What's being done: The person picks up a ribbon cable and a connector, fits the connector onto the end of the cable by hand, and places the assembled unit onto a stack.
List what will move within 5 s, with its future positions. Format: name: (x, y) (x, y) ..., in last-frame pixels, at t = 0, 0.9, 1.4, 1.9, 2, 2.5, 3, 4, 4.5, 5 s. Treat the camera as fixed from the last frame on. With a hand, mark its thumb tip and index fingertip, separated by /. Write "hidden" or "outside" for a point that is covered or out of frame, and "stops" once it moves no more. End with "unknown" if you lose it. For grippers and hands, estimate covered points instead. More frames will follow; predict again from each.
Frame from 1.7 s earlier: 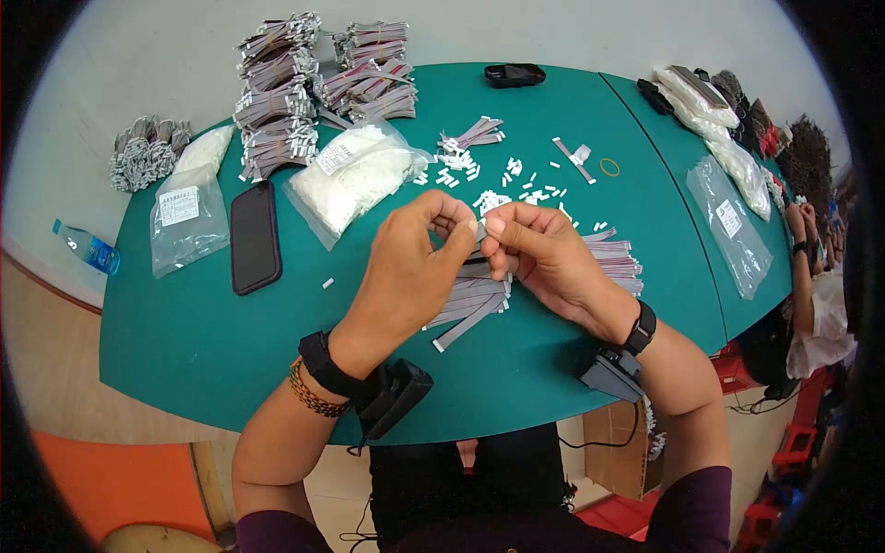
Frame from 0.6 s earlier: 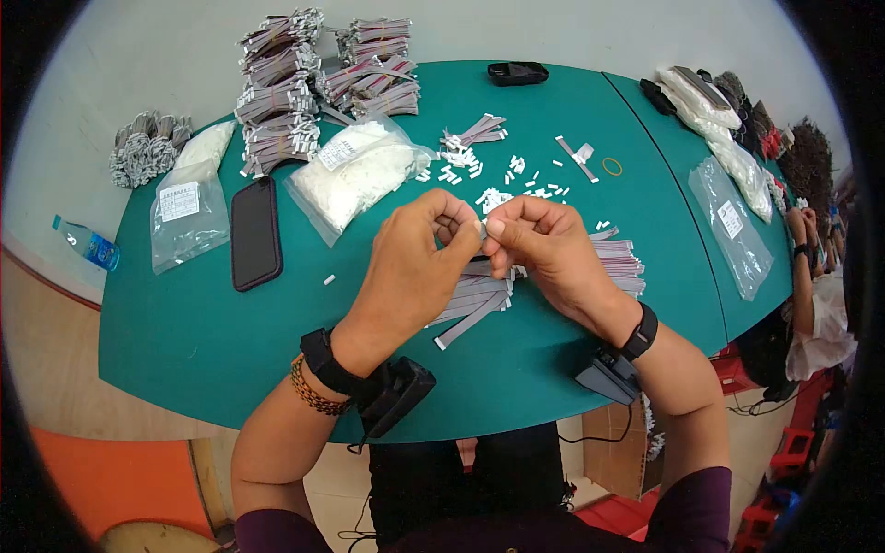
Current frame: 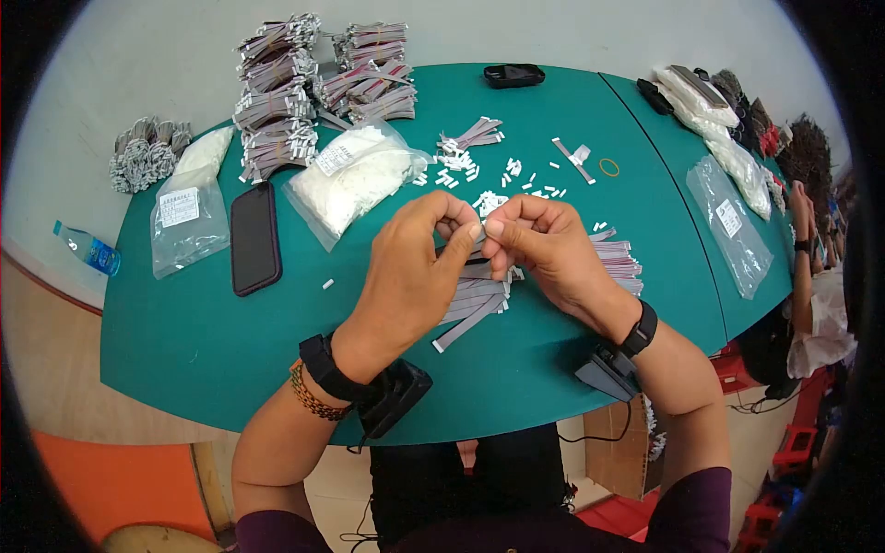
left hand: (480, 229)/(466, 228) (478, 226)/(472, 226) (479, 221)/(487, 227) (478, 220)/(482, 226) (477, 220)/(482, 226) (479, 225)/(475, 227) (475, 225)/(472, 232) (475, 227)/(470, 230) (479, 230)/(468, 229) (482, 218)/(479, 221)

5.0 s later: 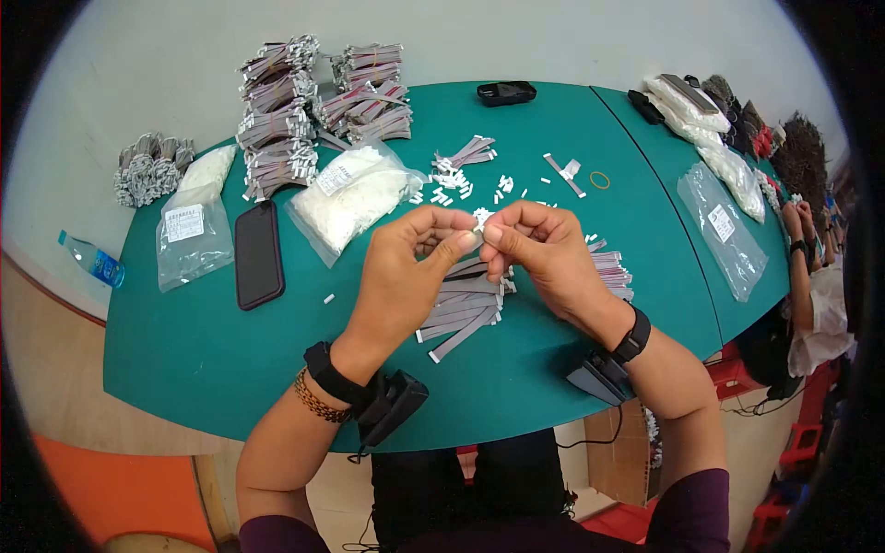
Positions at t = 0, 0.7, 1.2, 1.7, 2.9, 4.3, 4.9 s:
left hand: (471, 234)/(469, 237) (477, 245)/(473, 249) (471, 229)/(472, 227) (469, 221)/(467, 247) (474, 230)/(458, 262) (464, 256)/(444, 263) (533, 267)/(512, 272)
right hand: (493, 232)/(485, 233) (488, 241)/(483, 243) (490, 228)/(476, 216) (493, 230)/(488, 231) (478, 262)/(482, 289) (591, 267)/(589, 262) (601, 272)/(597, 267)

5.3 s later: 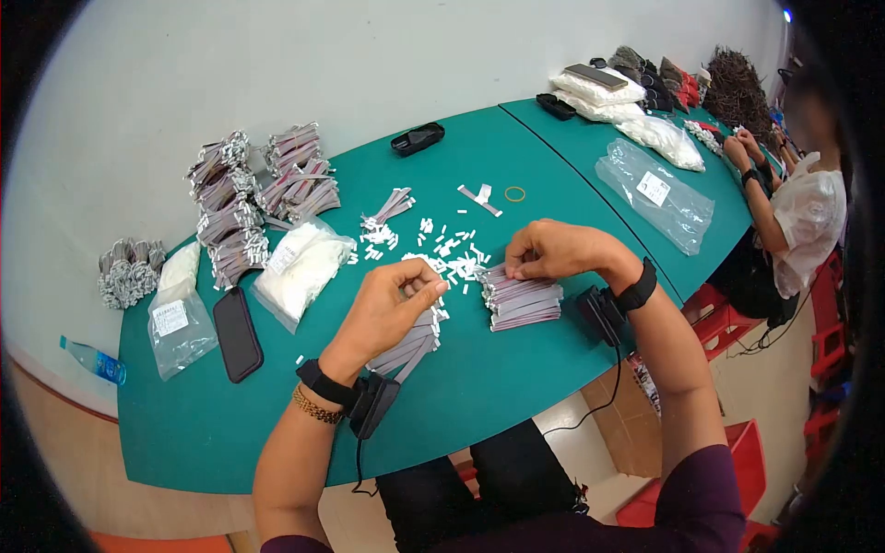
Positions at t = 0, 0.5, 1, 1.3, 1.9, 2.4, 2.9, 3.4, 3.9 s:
grey ribbon cable: hidden hidden hidden hidden (506, 275) (495, 259) (416, 272) (409, 266) (418, 277)
left hand: (445, 285)/(437, 294) (444, 283)/(437, 292) (444, 285)/(437, 294) (445, 285)/(436, 294) (448, 289)/(439, 296) (445, 290)/(442, 285) (389, 249)/(393, 248) (386, 245)/(391, 243) (393, 250)/(397, 248)
right hand: (517, 277)/(515, 275) (521, 274)/(522, 271) (512, 277)/(509, 272) (511, 280)/(508, 273) (521, 278)/(519, 272) (505, 262)/(507, 259) (406, 256)/(408, 266) (396, 251)/(392, 266) (402, 259)/(398, 275)

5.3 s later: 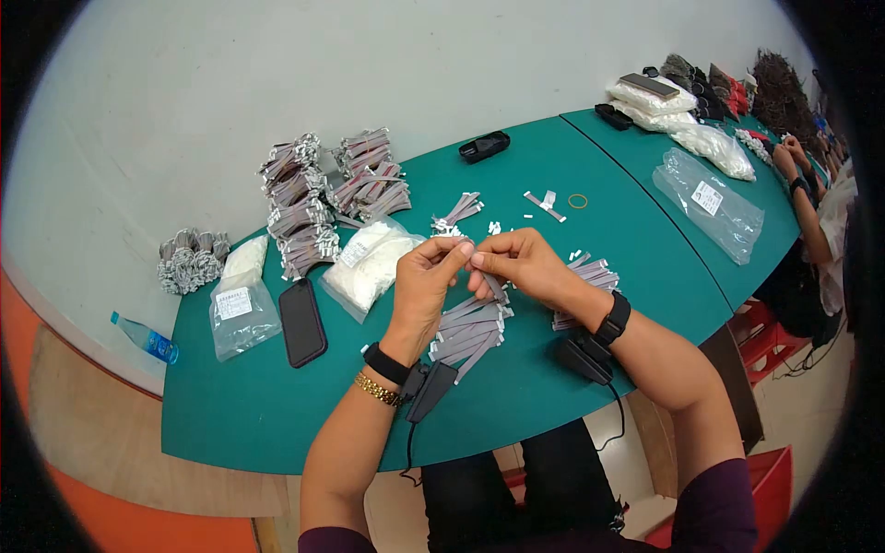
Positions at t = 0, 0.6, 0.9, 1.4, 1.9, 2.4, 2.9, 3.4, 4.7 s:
grey ribbon cable: (489, 278) (491, 282) (491, 276) (489, 270) (489, 257) (502, 232) (504, 229) (484, 248) (472, 266)
left hand: (467, 246)/(467, 247) (466, 245)/(466, 242) (465, 245)/(469, 244) (466, 244)/(472, 246) (469, 241)/(476, 240) (482, 265)/(477, 255) (498, 257)/(485, 256) (456, 256)/(459, 244) (454, 253)/(461, 263)
right hand: (475, 256)/(469, 269) (475, 261)/(469, 274) (476, 252)/(469, 262) (477, 252)/(476, 265) (484, 244)/(481, 258) (500, 224)/(495, 236) (501, 224)/(497, 238) (483, 243)/(480, 255) (475, 267)/(475, 280)

